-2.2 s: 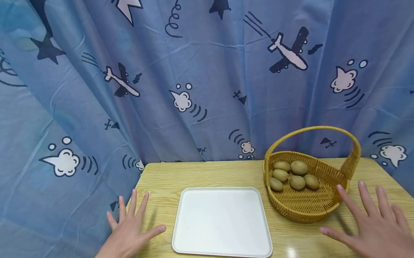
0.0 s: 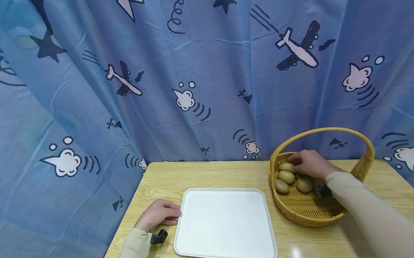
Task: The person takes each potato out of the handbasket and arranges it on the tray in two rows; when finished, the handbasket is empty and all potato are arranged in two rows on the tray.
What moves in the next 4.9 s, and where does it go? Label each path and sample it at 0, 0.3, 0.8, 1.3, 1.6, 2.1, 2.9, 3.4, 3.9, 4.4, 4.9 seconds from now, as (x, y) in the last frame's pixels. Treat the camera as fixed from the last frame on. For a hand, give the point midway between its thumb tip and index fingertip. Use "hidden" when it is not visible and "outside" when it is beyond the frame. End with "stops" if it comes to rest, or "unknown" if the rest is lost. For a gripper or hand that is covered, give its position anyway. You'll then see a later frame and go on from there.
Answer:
brown potato: (287, 167) (286, 167) (286, 167) (289, 167) (293, 168) (278, 187) (202, 198) (202, 202) stops
right hand: (295, 164) (295, 166) (294, 166) (295, 165) (302, 166) (286, 188) (209, 197) (208, 199) (206, 200) stops

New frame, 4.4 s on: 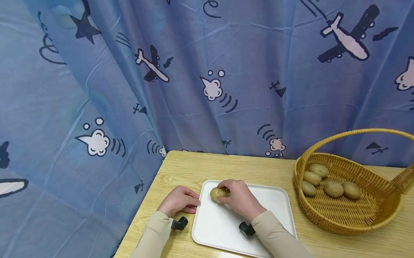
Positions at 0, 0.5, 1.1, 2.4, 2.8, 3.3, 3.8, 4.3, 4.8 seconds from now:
brown potato: (319, 171) (319, 171) (319, 171) (318, 171) (318, 170) (320, 170) (326, 177) (279, 191) (248, 197)
right hand: (224, 194) (224, 194) (247, 194) (327, 168) (326, 169) (328, 168) (335, 175) (289, 190) (256, 196)

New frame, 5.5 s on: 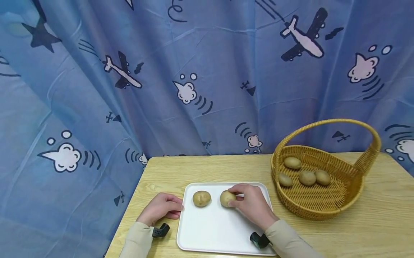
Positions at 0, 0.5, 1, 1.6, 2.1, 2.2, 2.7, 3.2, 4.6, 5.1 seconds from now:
brown potato: (292, 163) (292, 163) (292, 163) (292, 163) (292, 163) (292, 163) (297, 164) (295, 163) (288, 180) (255, 193)
right hand: (235, 197) (234, 196) (235, 197) (280, 184) (306, 158) (306, 158) (302, 160) (299, 161) (294, 179) (262, 192)

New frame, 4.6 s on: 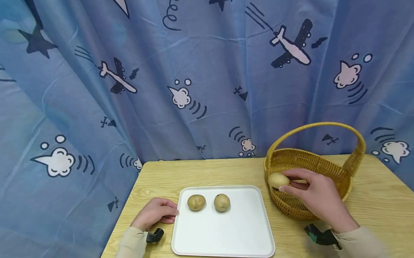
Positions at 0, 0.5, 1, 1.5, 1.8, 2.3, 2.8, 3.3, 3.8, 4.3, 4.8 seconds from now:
brown potato: (279, 181) (248, 194) (246, 199) (247, 201) stops
right hand: (285, 180) (255, 194) (254, 198) (254, 200) (254, 201) (255, 201) (283, 187) (322, 175) (321, 177) (321, 179) (317, 176)

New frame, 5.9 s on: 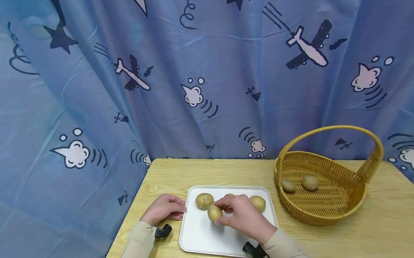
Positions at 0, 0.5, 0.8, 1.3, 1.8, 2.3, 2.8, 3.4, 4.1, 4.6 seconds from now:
brown potato: (215, 214) (203, 227) stops
right hand: (221, 214) (208, 226) (208, 229) (207, 228) (207, 228) (242, 212) (311, 176) (317, 174) (316, 180) (319, 176)

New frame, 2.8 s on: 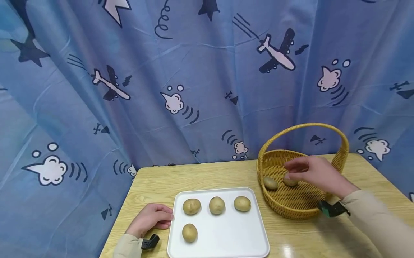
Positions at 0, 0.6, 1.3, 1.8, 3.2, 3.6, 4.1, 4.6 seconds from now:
brown potato: (290, 180) (290, 180) (290, 179) (292, 174) (219, 230) stops
right hand: (289, 171) (295, 170) (296, 175) (297, 171) (225, 228) stops

